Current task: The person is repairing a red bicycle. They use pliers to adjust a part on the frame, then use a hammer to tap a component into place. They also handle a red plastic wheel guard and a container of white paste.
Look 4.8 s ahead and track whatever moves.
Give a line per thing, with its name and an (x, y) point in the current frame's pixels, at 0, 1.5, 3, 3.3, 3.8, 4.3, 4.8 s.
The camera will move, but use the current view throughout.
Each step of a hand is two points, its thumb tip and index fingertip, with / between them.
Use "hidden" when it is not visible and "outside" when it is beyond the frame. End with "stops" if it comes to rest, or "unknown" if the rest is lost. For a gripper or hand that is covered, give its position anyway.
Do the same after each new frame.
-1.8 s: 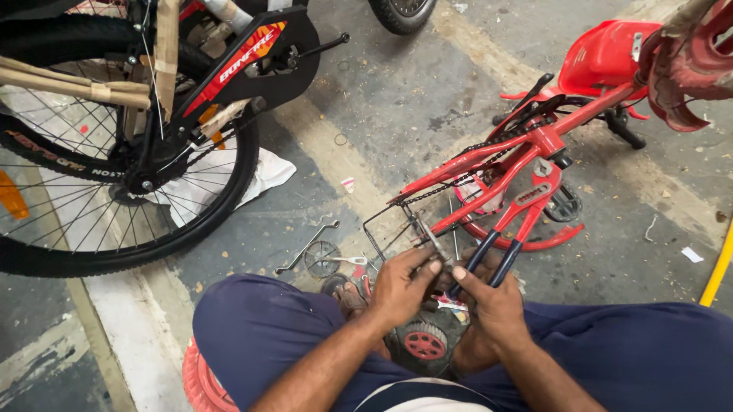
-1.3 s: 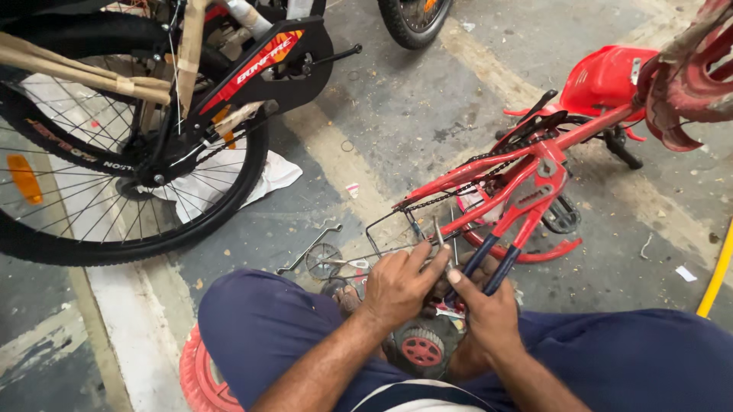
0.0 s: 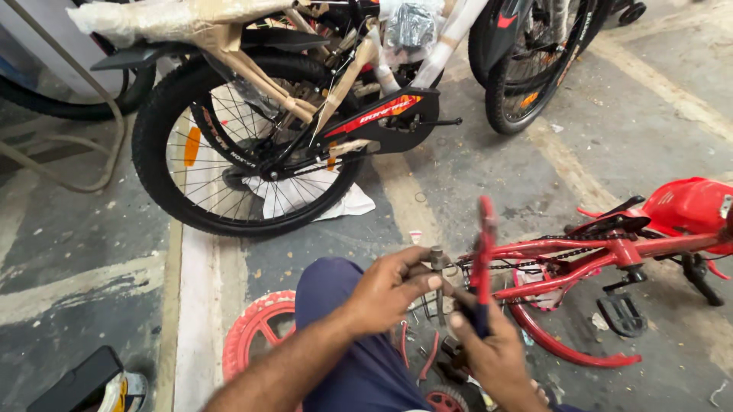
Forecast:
red slip-joint pliers with blue grips: (484, 269) (430, 300) (463, 371) (460, 367) (454, 369) (448, 366) (434, 363)
metal axle rod with wire stay: (439, 265) (380, 319) (395, 353) (395, 355) (394, 357) (389, 353) (375, 348)
left hand: (438, 281)/(447, 262) (370, 315)/(372, 309) (390, 358)/(394, 343) (393, 361)/(397, 346) (392, 362)/(399, 347) (385, 354)/(392, 346) (374, 349)/(377, 340)
right hand: (453, 320)/(457, 294) (405, 339)/(404, 332) (527, 395)/(470, 353) (526, 406)/(462, 355) (514, 411)/(457, 357) (467, 410)/(459, 328) outside/(448, 328)

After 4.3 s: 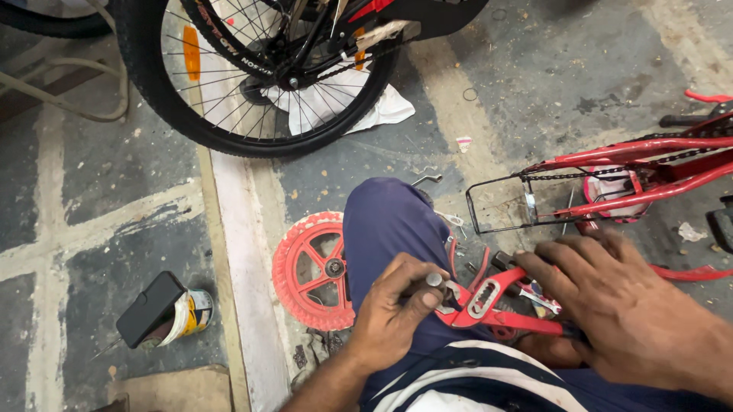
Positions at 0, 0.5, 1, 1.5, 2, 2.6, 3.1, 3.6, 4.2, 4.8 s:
red slip-joint pliers with blue grips: (511, 298) (491, 292) (502, 293) (501, 296) (507, 302) (506, 294) (515, 254) (561, 259) (587, 277) (564, 275)
metal axle rod with wire stay: (441, 287) (424, 280) (429, 292) (429, 302) (429, 297) (420, 299) (421, 274) (471, 272) (491, 282) (483, 285)
left hand: (437, 290)/(444, 278) (423, 283)/(425, 271) (431, 299)/(432, 279) (431, 312)/(434, 291) (425, 303)/(429, 289) (408, 300)/(407, 285) (412, 287)/(410, 264) (457, 281)/(458, 256) (482, 295)/(477, 265) (489, 298)/(487, 269)
right hand: (533, 345)/(527, 255) (522, 344)/(511, 255) (527, 348)/(525, 265) (531, 348)/(524, 267) (550, 341)/(529, 282) (549, 324)/(524, 277) (547, 258)/(534, 225) (617, 287)/(592, 219) (674, 292)/(628, 226) (666, 307)/(605, 220)

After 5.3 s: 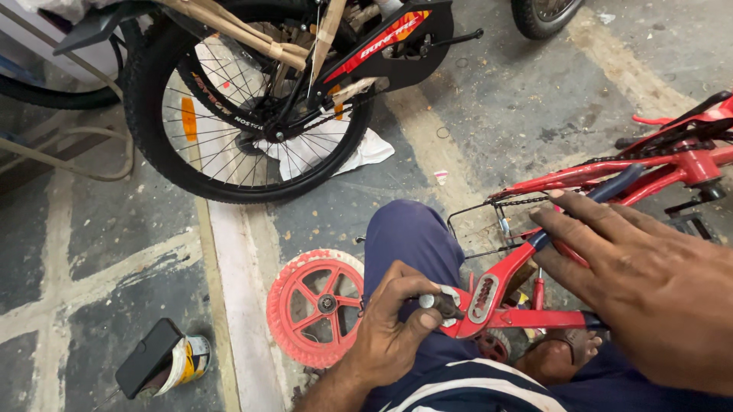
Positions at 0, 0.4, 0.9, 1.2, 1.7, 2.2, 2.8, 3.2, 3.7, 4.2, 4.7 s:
red slip-joint pliers with blue grips: (515, 290) (518, 292) (509, 302) (510, 304) (506, 309) (502, 310) (502, 321) (494, 305) (500, 300) (500, 293) (494, 286)
metal axle rod with wire stay: (440, 304) (439, 308) (429, 311) (432, 319) (433, 325) (429, 322) (430, 329) (419, 312) (429, 308) (434, 318) (433, 324)
left hand: (437, 311)/(436, 291) (441, 321)/(438, 297) (430, 326)/(421, 301) (437, 339)/(427, 307) (438, 343)/(427, 314) (432, 337)/(425, 312) (437, 347)/(428, 317) (426, 320)/(419, 295) (430, 319)/(429, 293) (435, 330)/(436, 303) (433, 344)/(436, 316)
right hand: (608, 312)/(542, 242) (609, 312)/(545, 249) (592, 328)/(538, 265) (576, 319)/(541, 268) (571, 327)/(529, 246) (556, 314)/(527, 250) (541, 361)/(535, 283) (549, 333)/(536, 277) (565, 318)/(529, 256) (556, 296)/(527, 248) (543, 283)/(509, 240)

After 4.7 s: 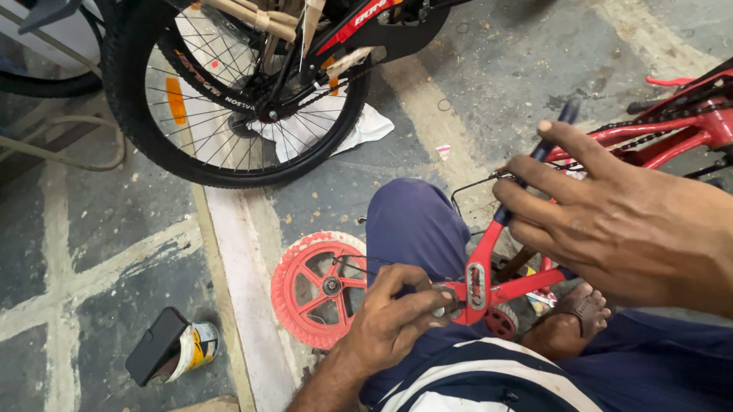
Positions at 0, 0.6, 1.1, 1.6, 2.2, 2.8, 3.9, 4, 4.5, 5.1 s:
red slip-joint pliers with blue grips: (506, 263) (510, 263) (606, 208) (584, 237) (562, 226) (555, 224) (700, 259) (696, 252) (546, 253) (548, 250)
metal axle rod with wire stay: (443, 304) (444, 299) (444, 199) (553, 167) (545, 176) (543, 173) (543, 183) (556, 192) (553, 182) (551, 192)
left hand: (443, 324)/(446, 296) (442, 317)/(442, 292) (403, 189)/(405, 180) (516, 161)/(523, 154) (531, 170)/(537, 166) (527, 169)/(534, 164) (507, 168)/(519, 171) (516, 173)/(529, 178) (512, 170)/(528, 167) (515, 173)/(533, 171)
right hand: (559, 258)/(522, 214) (557, 248)/(540, 219) (588, 258)/(583, 223) (570, 306)/(558, 265) (542, 274)/(541, 233) (528, 270)/(533, 221) (653, 305)/(673, 288) (638, 290)/(672, 252) (541, 250)/(532, 260) (547, 248)/(531, 255)

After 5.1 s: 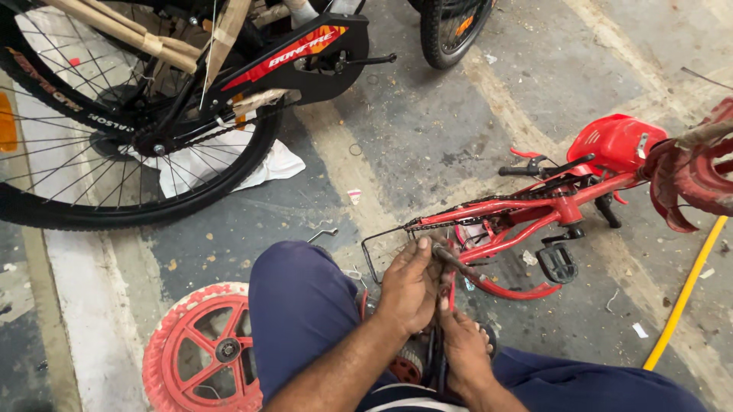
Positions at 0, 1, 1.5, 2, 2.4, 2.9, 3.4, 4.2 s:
red slip-joint pliers with blue grips: (447, 303) (509, 313) (563, 287) (549, 286) (555, 280) (491, 324) (490, 308) (460, 304)
metal axle rod with wire stay: (454, 261) (462, 272) (480, 308) (486, 318) (480, 300) (469, 283) (454, 284) (447, 276)
left hand: (424, 241)/(439, 240) (443, 247)/(455, 254) (469, 272)/(481, 280) (474, 281)/(483, 287) (461, 266)/(467, 273) (444, 254)/(454, 252) (437, 256)/(444, 241) (428, 255)/(429, 244)
right hand: (446, 303)/(433, 309) (518, 356)/(506, 312) (620, 308)/(559, 272) (592, 300)/(549, 264) (604, 301)/(563, 262) (489, 365)/(480, 342) (471, 302)/(464, 307) (403, 311)/(401, 287)

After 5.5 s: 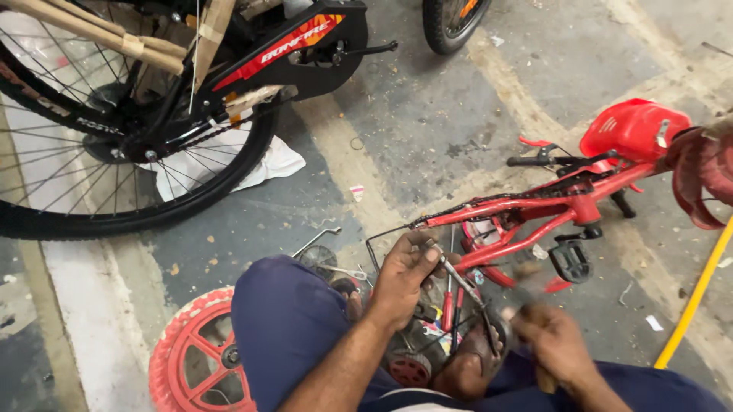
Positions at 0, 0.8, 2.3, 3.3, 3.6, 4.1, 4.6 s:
metal axle rod with wire stay: (456, 275) (465, 241) (481, 228) (487, 226) (491, 231) stops
hammer with wooden handle: (530, 309) (499, 237) (508, 221) (515, 218) (538, 240) (545, 245) (552, 239)
left hand: (436, 251)/(437, 240) (469, 223)/(467, 209) (479, 238)/(476, 223) (472, 234)/(480, 228) stops
right hand: (509, 313)/(518, 325) (472, 242)/(476, 230) (486, 232)/(491, 222) (492, 231)/(503, 227) (517, 251)/(524, 243) (533, 262)/(544, 240) (541, 260)/(543, 236)

